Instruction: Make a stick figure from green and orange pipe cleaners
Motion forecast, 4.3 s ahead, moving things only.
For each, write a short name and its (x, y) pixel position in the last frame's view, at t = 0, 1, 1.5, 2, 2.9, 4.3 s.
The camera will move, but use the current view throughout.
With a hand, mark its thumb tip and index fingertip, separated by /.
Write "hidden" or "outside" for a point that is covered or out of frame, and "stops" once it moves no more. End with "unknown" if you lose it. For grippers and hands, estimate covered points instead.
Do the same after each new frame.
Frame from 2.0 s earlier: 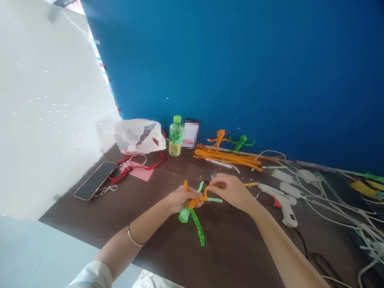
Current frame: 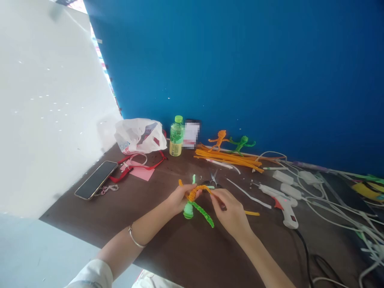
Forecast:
left hand: (196, 184)/(198, 187) (203, 195)/(204, 192) (204, 194)/(203, 191) (206, 200)/(204, 196) (203, 195)/(203, 193) (193, 184)/(191, 173)
right hand: (213, 197)/(209, 193) (216, 200)/(206, 195) (213, 198)/(206, 195) (208, 198)/(208, 200) (210, 197)/(202, 192) (215, 189)/(212, 192)

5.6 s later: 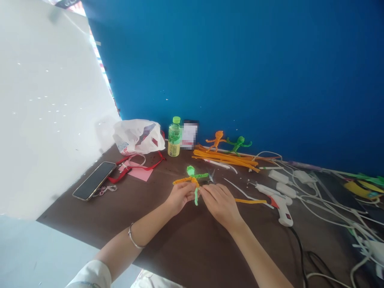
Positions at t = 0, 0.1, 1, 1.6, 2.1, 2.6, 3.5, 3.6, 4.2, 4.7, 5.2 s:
green and orange pipe cleaner figure: (194, 181) (193, 181) (192, 182) (191, 182) (190, 183) (191, 184) (193, 185) (193, 185) (195, 182) (198, 184) (202, 192)
left hand: (196, 184)/(196, 186) (195, 185)/(196, 186) (195, 187)/(193, 189) (195, 187)/(193, 190) (197, 188)/(195, 189) (197, 188)/(194, 190) (200, 190)/(195, 193) (200, 191)/(194, 193) (197, 184)/(196, 189) (200, 192)/(207, 189) (212, 193)/(211, 191)
right hand: (207, 194)/(199, 190) (206, 194)/(200, 190) (203, 194)/(199, 192) (203, 192)/(200, 191) (204, 193)/(200, 191) (204, 193)/(201, 190) (206, 192)/(206, 187) (207, 191)/(207, 185) (210, 191)/(208, 188) (210, 191)/(209, 197) (219, 191)/(216, 189)

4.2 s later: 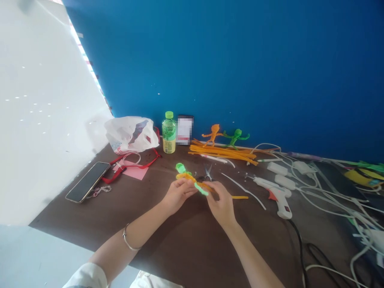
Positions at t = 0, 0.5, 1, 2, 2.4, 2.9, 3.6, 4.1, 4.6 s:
green and orange pipe cleaner figure: (190, 178) (193, 181) (197, 188) (197, 192) (194, 192) (190, 186) (195, 194) (191, 181) (192, 187)
left hand: (191, 181)/(191, 186) (195, 189)/(201, 185) (207, 189)/(207, 187) (204, 181)/(202, 191) (201, 193)/(198, 200) (196, 181)/(195, 188) (202, 185)/(201, 195) (200, 185)/(198, 189) (201, 186)/(201, 192)
right hand: (205, 188)/(203, 184) (205, 188)/(204, 193) (214, 187)/(212, 185) (211, 189)/(204, 187) (210, 188)/(211, 191) (209, 189)/(206, 189) (210, 190)/(207, 191) (211, 189)/(209, 191) (210, 191)/(204, 191)

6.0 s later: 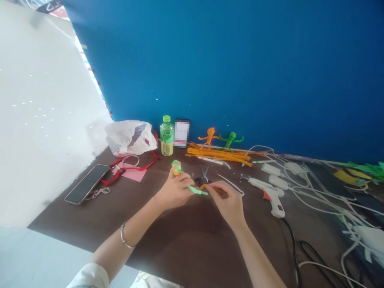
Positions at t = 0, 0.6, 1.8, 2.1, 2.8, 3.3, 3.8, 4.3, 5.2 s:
left hand: (189, 189)/(196, 192) (194, 185)/(196, 186) (195, 185)/(196, 181) (192, 185)/(195, 184) (193, 185)/(197, 185) (195, 189)/(199, 191) (190, 183)/(192, 183) (198, 189)/(198, 191) (193, 182)/(193, 184)
right hand: (208, 187)/(208, 189) (202, 190)/(201, 192) (200, 190)/(200, 186) (201, 189)/(199, 187) (203, 192)/(198, 193) (208, 187)/(207, 189) (203, 190)/(200, 191) stops

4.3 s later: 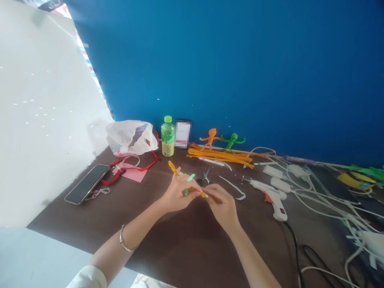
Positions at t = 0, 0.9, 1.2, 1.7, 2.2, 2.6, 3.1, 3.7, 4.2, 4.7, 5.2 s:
left hand: (199, 191)/(200, 193) (194, 183)/(195, 186) (199, 188)/(200, 186) (201, 198)/(199, 198) (194, 185)/(193, 185) (196, 185)/(195, 187) (199, 194)/(200, 194) (194, 187)/(196, 187) (197, 191)/(199, 191) (192, 190)/(198, 191) (193, 189)/(196, 188)

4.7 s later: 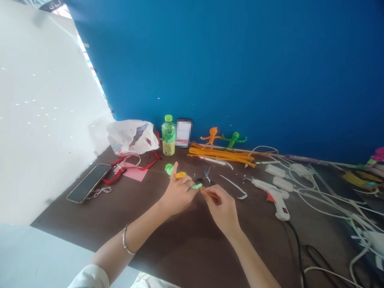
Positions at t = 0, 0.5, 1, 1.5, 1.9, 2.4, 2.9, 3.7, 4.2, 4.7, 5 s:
green and orange pipe cleaner figure: (185, 179) (186, 179) (187, 178) (188, 182) (186, 179) (189, 184) (189, 185) (188, 181) (190, 188) (188, 181) (188, 180)
left hand: (192, 189)/(198, 190) (193, 188)/(196, 187) (195, 187)/(198, 188) (191, 195)/(196, 194) (192, 185)/(194, 188) (191, 196)/(195, 198) (192, 193)/(195, 196) (195, 184)/(197, 185) (192, 198)/(195, 203) (196, 186)/(199, 186) (194, 186)/(199, 186)
right hand: (204, 191)/(204, 195) (206, 191)/(203, 194) (209, 191)/(204, 192) (208, 189)/(208, 193) (204, 194)/(199, 193) (208, 188)/(210, 195) (206, 190)/(206, 192) (201, 192)/(198, 192) (206, 194)/(204, 197) (205, 195)/(200, 190) (207, 189)/(205, 186)

